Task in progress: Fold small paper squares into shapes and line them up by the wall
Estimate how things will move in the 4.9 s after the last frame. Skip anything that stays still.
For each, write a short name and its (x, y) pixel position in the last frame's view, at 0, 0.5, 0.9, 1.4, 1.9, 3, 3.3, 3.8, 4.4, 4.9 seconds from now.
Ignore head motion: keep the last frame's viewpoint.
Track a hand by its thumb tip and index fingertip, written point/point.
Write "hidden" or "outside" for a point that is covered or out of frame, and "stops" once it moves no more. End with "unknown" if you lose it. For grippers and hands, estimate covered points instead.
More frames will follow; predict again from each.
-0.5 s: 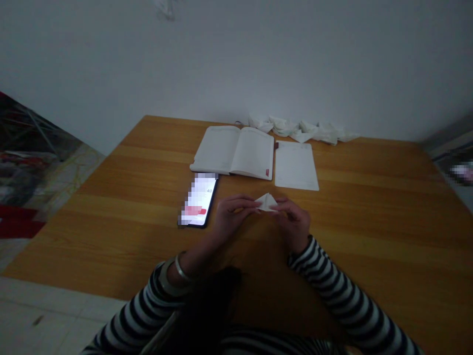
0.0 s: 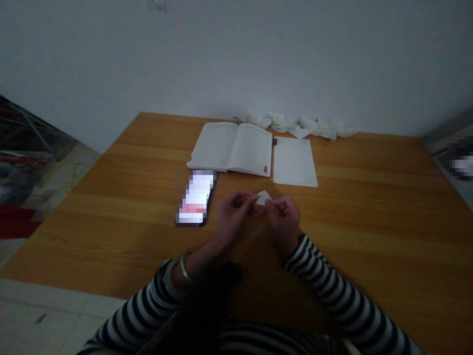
small folded white paper boat: (263, 199) (263, 199) (261, 200) (263, 209) (260, 201) (258, 216) (258, 202) (259, 204) (258, 203) (253, 198)
left hand: (260, 196)/(255, 198) (260, 203)/(263, 199) (258, 198)/(259, 197) (263, 205)/(264, 211) (256, 198)/(262, 196) (259, 208)/(260, 210) (254, 200)/(252, 202) (255, 201)/(257, 203) (250, 196)/(245, 203) (229, 181)/(228, 193)
right hand: (267, 201)/(271, 208) (273, 197)/(275, 205) (266, 203)/(269, 208) (267, 202)/(265, 189) (268, 199)/(261, 195) (260, 206)/(260, 209) (272, 197)/(266, 200) (270, 204)/(266, 204) (274, 196)/(272, 200) (278, 195)/(275, 199)

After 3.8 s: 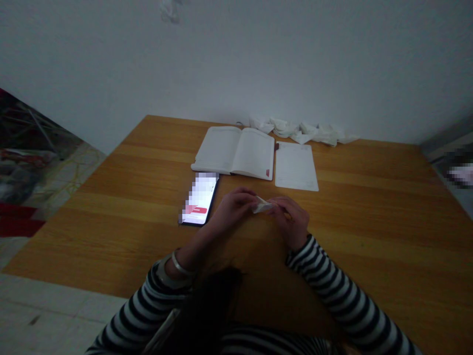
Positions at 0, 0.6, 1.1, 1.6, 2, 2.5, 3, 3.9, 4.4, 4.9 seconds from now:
left hand: (257, 204)/(260, 205) (253, 198)/(247, 205) (233, 184)/(232, 195) (261, 209)/(258, 195) (255, 200)/(246, 201) (250, 192)/(247, 193) (252, 198)/(254, 196) (263, 211)/(267, 204) (260, 210)/(269, 202) (258, 200)/(263, 201)
right hand: (273, 206)/(268, 206) (276, 199)/(275, 202) (280, 198)/(277, 202) (282, 197)/(280, 202) (287, 204)/(285, 204) (280, 198)/(271, 194) (267, 208)/(268, 191) (267, 205)/(264, 200) (262, 210)/(266, 191) (269, 203)/(263, 189)

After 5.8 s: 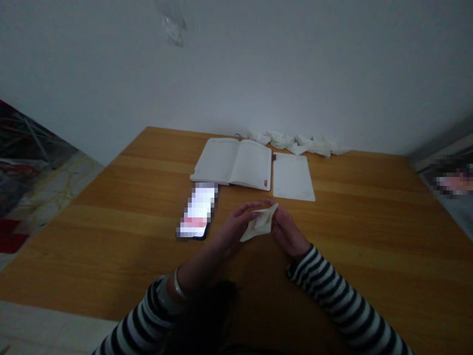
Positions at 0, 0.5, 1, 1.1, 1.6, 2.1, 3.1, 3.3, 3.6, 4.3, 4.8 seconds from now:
small folded white paper boat: (260, 223) (251, 216) (246, 213) (247, 213) (259, 223) (264, 223) (252, 225) (249, 226) (245, 224) (270, 134) (269, 133)
left hand: (261, 214)/(261, 207) (259, 215)/(256, 222) (257, 217)/(257, 219) (256, 217)/(255, 220) (263, 219)/(266, 214) (266, 225)/(263, 211) unknown
right hand: (276, 212)/(266, 202) (263, 215)/(258, 205) (261, 223)/(257, 204) (261, 222)/(257, 204) (258, 222)/(257, 207) (263, 228)/(261, 204) (267, 215)/(262, 223) (266, 223)/(258, 217) (266, 222)/(257, 226) (270, 130)/(269, 133) (270, 130)/(268, 134)

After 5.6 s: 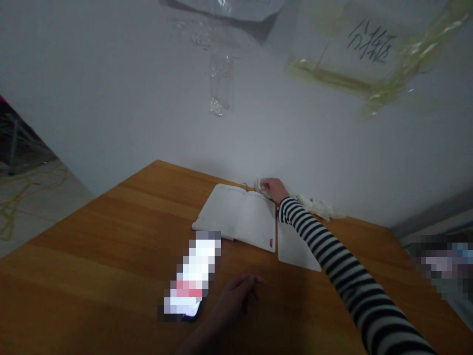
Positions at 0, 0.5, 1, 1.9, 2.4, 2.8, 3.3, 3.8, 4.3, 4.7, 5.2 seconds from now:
white notebook sheet: (293, 248) (293, 248) (293, 248) (303, 237) (312, 246) outside (285, 282) (289, 291) (297, 317) (264, 319) (262, 319)
white notebook sheet: hidden hidden hidden hidden hidden (318, 250) (318, 250) (318, 250) (318, 250) (304, 240) (301, 240)
left hand: (259, 275)/(262, 284) (262, 280)/(264, 287) (266, 284)/(263, 288) (269, 289)/(263, 290) (266, 284)/(245, 243) (282, 313)/(270, 319) (255, 264)/(251, 285) (255, 269)/(248, 283) (254, 275)/(259, 273) (250, 258)/(246, 267) (251, 260)/(249, 269)
right hand: (266, 188)/(262, 187) (256, 189)/(257, 184) (283, 230)/(280, 221) (288, 258)/(280, 245) (300, 269)/(287, 249) (317, 300)/(294, 288) (297, 285)/(285, 275) (300, 286)/(287, 268) (307, 277)/(296, 272) (296, 265)/(288, 252) (303, 252)/(297, 243)

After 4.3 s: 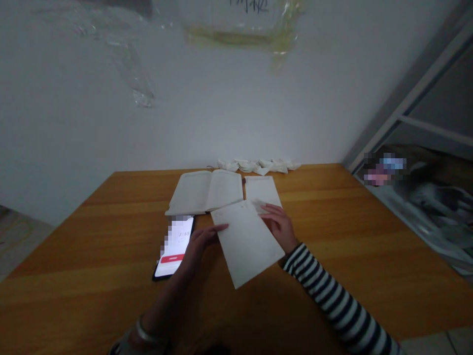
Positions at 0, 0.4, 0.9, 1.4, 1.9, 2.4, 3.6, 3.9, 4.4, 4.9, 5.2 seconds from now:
white notebook sheet: (247, 241) (222, 251) (219, 252) (216, 252) (214, 253) (212, 254) (208, 257) (208, 255) stops
white notebook sheet: (262, 190) (261, 193) (260, 194) (261, 194) (258, 192) (262, 194) (263, 199) (263, 200) (264, 201) (274, 196) (280, 187)
left hand: (218, 229)/(226, 228) (214, 220)/(218, 229) (216, 221)/(221, 230) (217, 222)/(222, 230) stops
right hand: (266, 218)/(258, 218) (264, 215)/(256, 208) (267, 203)/(263, 199) (269, 196)/(268, 193) (259, 213)/(256, 206) (265, 197)/(267, 202) unknown

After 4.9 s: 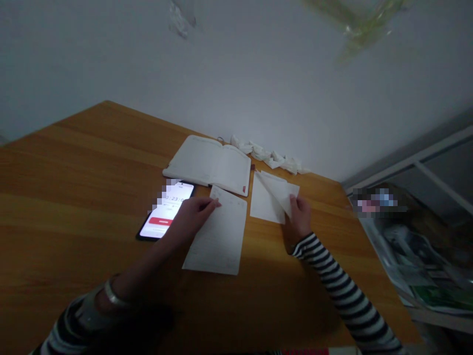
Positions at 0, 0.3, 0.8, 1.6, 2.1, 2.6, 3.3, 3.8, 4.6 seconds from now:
white notebook sheet: (219, 232) (218, 232) (217, 233) (230, 224) (234, 234) (245, 222) (246, 212) (246, 208) (246, 213)
white notebook sheet: (280, 192) (291, 186) (268, 194) (273, 188) stops
left hand: (218, 203)/(221, 207) (219, 203)/(220, 209) (219, 203)/(220, 208) (225, 212)/(221, 202) (226, 218)/(225, 207) (238, 233)/(238, 221) (239, 218)/(233, 202) (239, 219)/(233, 224) (239, 217)/(237, 226)
right hand: (292, 195)/(289, 204) (299, 192)/(294, 196) (258, 218)/(254, 208) (251, 222)/(252, 202) (249, 229)/(258, 205) (258, 226)/(251, 224) (254, 222)/(247, 223) stops

